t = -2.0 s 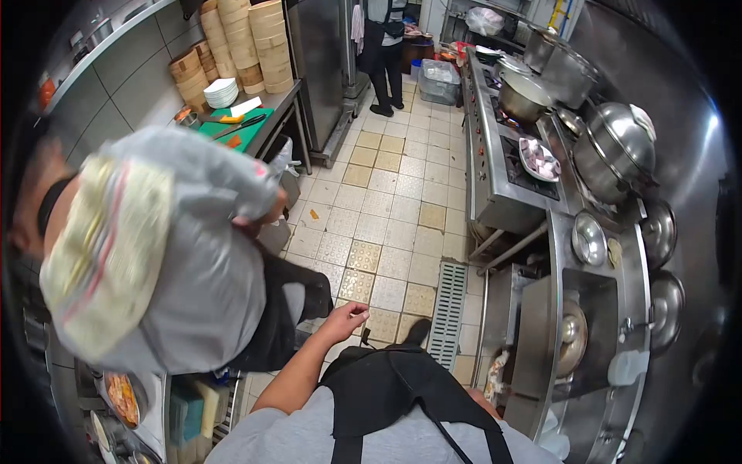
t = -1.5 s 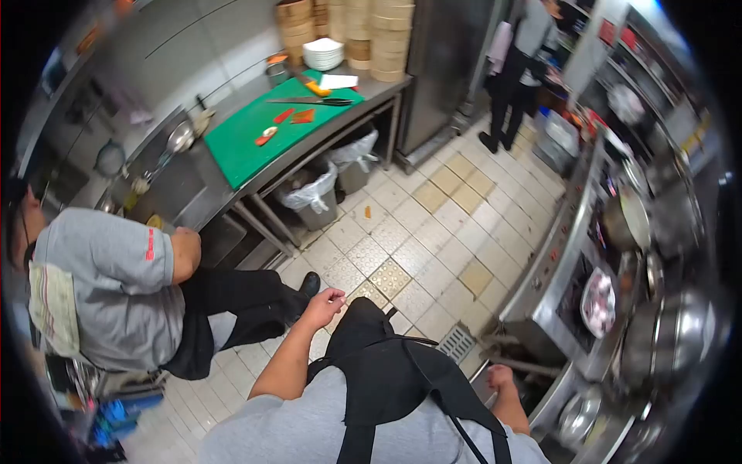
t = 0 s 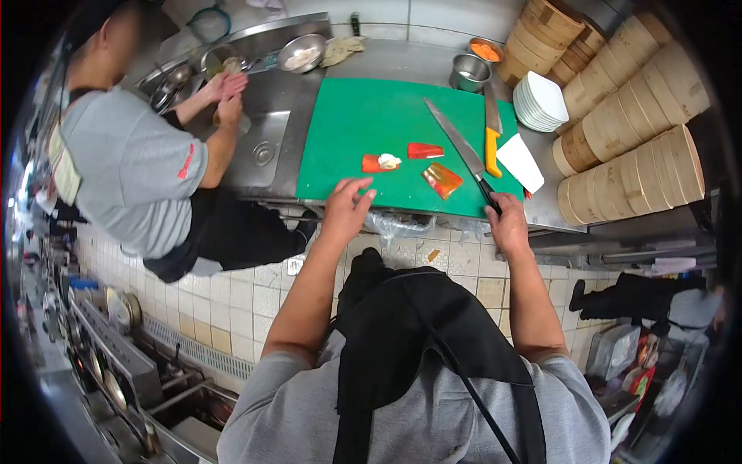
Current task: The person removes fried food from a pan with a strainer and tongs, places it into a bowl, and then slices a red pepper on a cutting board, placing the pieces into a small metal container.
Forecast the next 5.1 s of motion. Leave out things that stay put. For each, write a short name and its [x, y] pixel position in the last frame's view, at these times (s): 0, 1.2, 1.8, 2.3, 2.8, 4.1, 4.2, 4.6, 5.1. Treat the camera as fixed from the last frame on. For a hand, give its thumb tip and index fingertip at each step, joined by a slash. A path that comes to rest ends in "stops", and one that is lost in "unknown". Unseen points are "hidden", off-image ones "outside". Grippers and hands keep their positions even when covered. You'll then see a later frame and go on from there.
black-handled chef's knife: [463, 151] [480, 154] [483, 155] [482, 153] [475, 145] [472, 147] [474, 148] [497, 159] [467, 129]
small pale ginger piece: [390, 161] [395, 159] [403, 146] [394, 148] [411, 141] [377, 145] stops
orange carrot chunk: [376, 164] hidden [407, 153] [404, 149] [415, 147] [406, 147] stops
left hand: [373, 194]/[369, 182] [397, 159]/[397, 152] [403, 148]/[398, 145] [396, 150]/[391, 147] [412, 145]/[409, 140] [437, 188]/[432, 159] [437, 186]/[433, 156] [438, 166]/[428, 141] [392, 187]/[383, 165]
right hand: [491, 209]/[494, 194] [485, 206]/[488, 191] [487, 206]/[491, 191] [486, 206]/[491, 191] [491, 204]/[495, 186] [493, 204]/[495, 180] [493, 204]/[496, 182] [505, 216]/[509, 200] [488, 177]/[492, 156]

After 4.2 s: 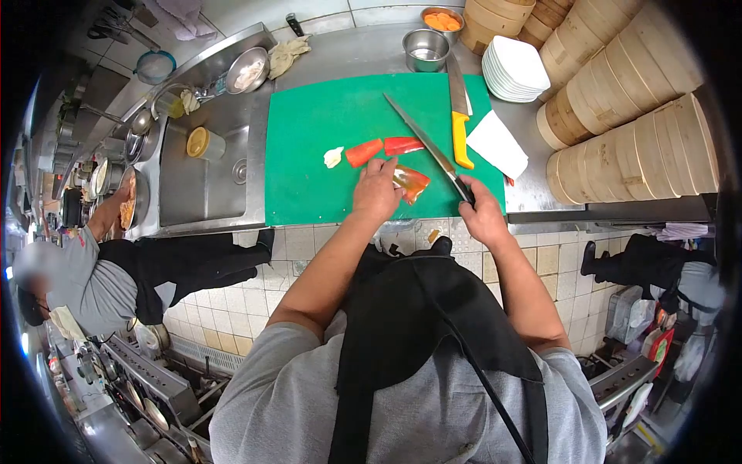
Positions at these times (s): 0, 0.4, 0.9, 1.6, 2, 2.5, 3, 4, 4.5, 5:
black-handled chef's knife: [431, 146] [458, 157] [419, 127] [419, 127] [425, 129] [418, 140] [376, 247] [299, 272] [309, 264] [322, 272]
yellow-handled chef's knife: [459, 109] [459, 109] [459, 106] [499, 129] [531, 147] [543, 125] [439, 173] [420, 187] [422, 201] [455, 200]
left hand: [401, 190]/[392, 158] [397, 170]/[383, 144] [351, 203]/[338, 181] [414, 198]/[402, 171] [460, 174]/[432, 157] [430, 181]/[423, 180] [338, 278]/[323, 275] [235, 297]/[226, 299] [247, 289]/[237, 288] [254, 290]/[245, 290]
right hand: [465, 202]/[466, 176] [477, 217]/[482, 196] [454, 173]/[456, 149] [501, 167]/[506, 145] [551, 201]/[547, 177] [556, 198]/[550, 178] [477, 238]/[483, 241] [442, 258]/[461, 256] [449, 248]/[469, 245] [449, 246]/[474, 232]

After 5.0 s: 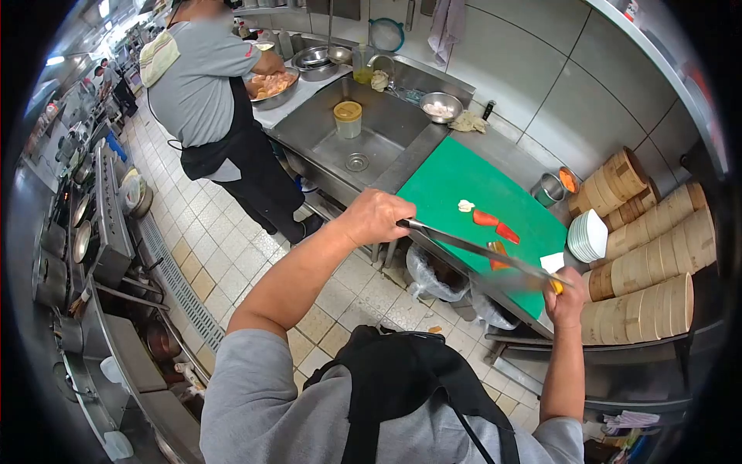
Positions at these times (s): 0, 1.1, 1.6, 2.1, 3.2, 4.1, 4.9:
black-handled chef's knife: [473, 247] [477, 240] [445, 192] [493, 160] [516, 103] [505, 121] [505, 121]
yellow-handled chef's knife: [527, 281] [514, 267] [549, 290] [545, 285] [501, 326] [527, 289] [526, 280]
left hand: [402, 223]/[401, 216] [407, 218]/[404, 211] [418, 230]/[408, 229] [495, 168]/[492, 171] [524, 102]/[521, 109] [478, 222]/[488, 212] [499, 237]/[510, 236]
right hand: [541, 284]/[554, 285] [541, 301]/[550, 298] [541, 319]/[539, 332] [544, 305]/[540, 317] [485, 330]/[475, 341] [529, 308]/[525, 321] [536, 302]/[539, 301]

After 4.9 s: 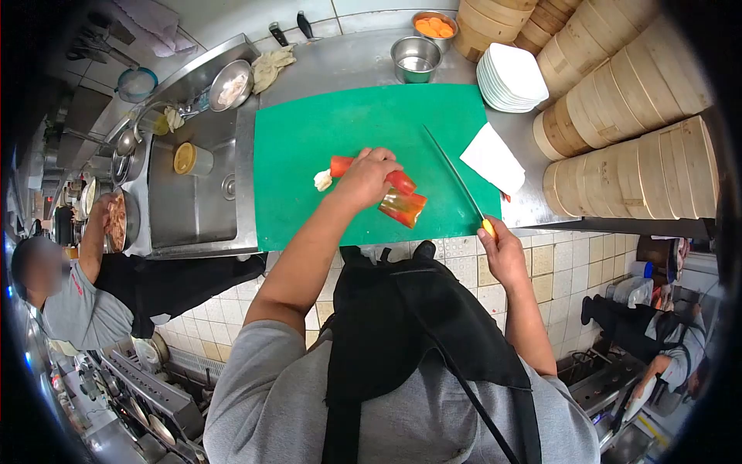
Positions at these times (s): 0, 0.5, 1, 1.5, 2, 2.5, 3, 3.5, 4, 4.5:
yellow-handled chef's knife: [463, 187] [435, 170] [435, 170] [435, 170] [435, 170] [435, 170] hidden hidden hidden hidden
white paper towel: [494, 158] [489, 152] [516, 149] [527, 198] [468, 153] [321, 144] [325, 126] [310, 123] [307, 123] [309, 113]
small round steel container: [415, 60] [415, 60] [415, 60] [404, 55] [294, 122] [278, 118] hidden hidden hidden [295, 143]
left hand: [385, 183]/[398, 170] [330, 206]/[328, 187] [385, 126]/[387, 102] [397, 77]/[391, 67] [288, 150]/[282, 140] [290, 156]/[291, 149] [289, 134]/[283, 131] [285, 133]/[277, 129] [287, 130]/[278, 126] [284, 126]/[279, 124]
right hand: [483, 231]/[488, 219] [487, 185]/[487, 168] [532, 159]/[530, 155] [556, 207]/[549, 193] [495, 149]/[485, 141] [333, 119]/[329, 120] [340, 118]/[344, 103] [316, 138]/[309, 130] [288, 125]/[293, 122] [300, 128]/[297, 120]

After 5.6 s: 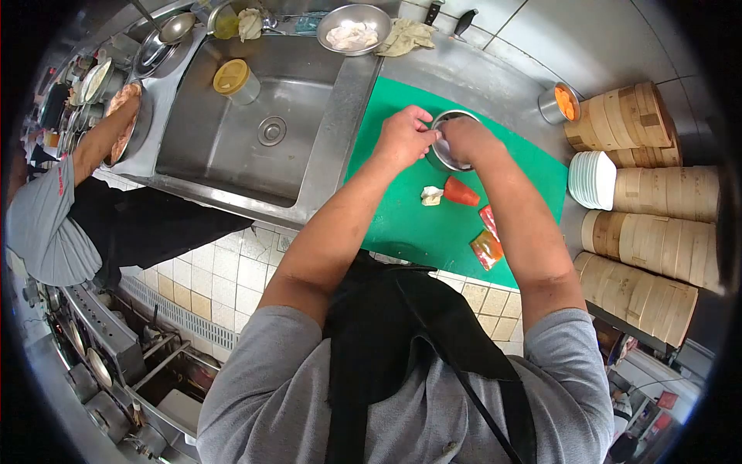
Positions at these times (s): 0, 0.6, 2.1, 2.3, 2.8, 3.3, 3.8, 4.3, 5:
yellow-handled chef's knife: hidden hidden [550, 247] [551, 251] [540, 248] [534, 236] stops
white paper towel: [445, 144] [448, 144] [491, 130] stops
small round steel container: [456, 139] [459, 140] [489, 132] stops
red pepper piece: [488, 219] [488, 219] [505, 233] stops
left hand: [440, 136]/[429, 122] [444, 138]/[431, 125] [509, 245]/[515, 229] [505, 249]/[515, 233] [509, 245]/[512, 233] [508, 236]/[510, 229] stops
right hand: [453, 145]/[451, 141] [454, 148]/[445, 136] [539, 274]/[542, 266] [534, 277]/[539, 270] [528, 275]/[533, 274] [525, 267]/[529, 268] [525, 268]/[530, 268] [523, 270]/[527, 270] [519, 269]/[523, 269]

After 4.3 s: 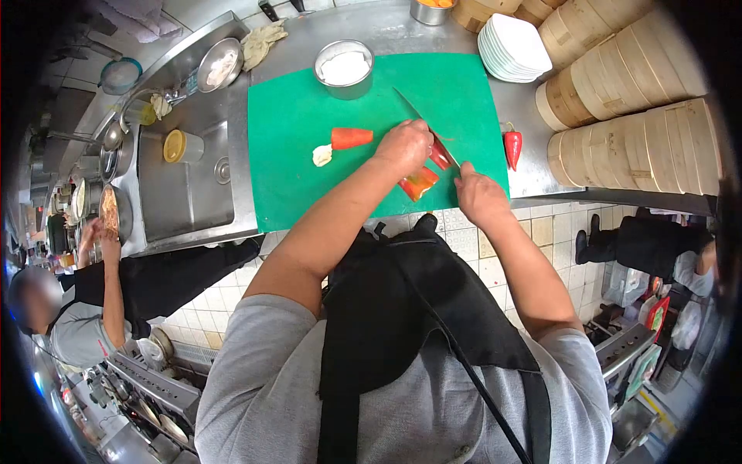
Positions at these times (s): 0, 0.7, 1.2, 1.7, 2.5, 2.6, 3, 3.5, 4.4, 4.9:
yellow-handled chef's knife: [436, 139] [432, 136] [434, 141] [426, 133] [425, 138] [421, 132] [419, 131] [418, 135] [413, 132] [412, 131]
red pepper piece: [439, 154] [438, 153] [438, 154] [435, 154] [435, 149] [435, 148] [431, 142] stops
left hand: [428, 151]/[427, 146] [426, 149]/[424, 148] [424, 148]/[422, 149] [422, 150]/[421, 150] [419, 151]/[419, 150] [419, 151]/[419, 150] [417, 152]/[416, 152] stops
right hand: [461, 181]/[469, 179] [457, 182]/[465, 179] [457, 184]/[467, 183] [450, 179]/[459, 177] [446, 180]/[456, 176] [442, 177]/[451, 173] [442, 174]/[451, 171] [441, 176]/[452, 173] [438, 173]/[448, 170] [435, 173]/[446, 170]

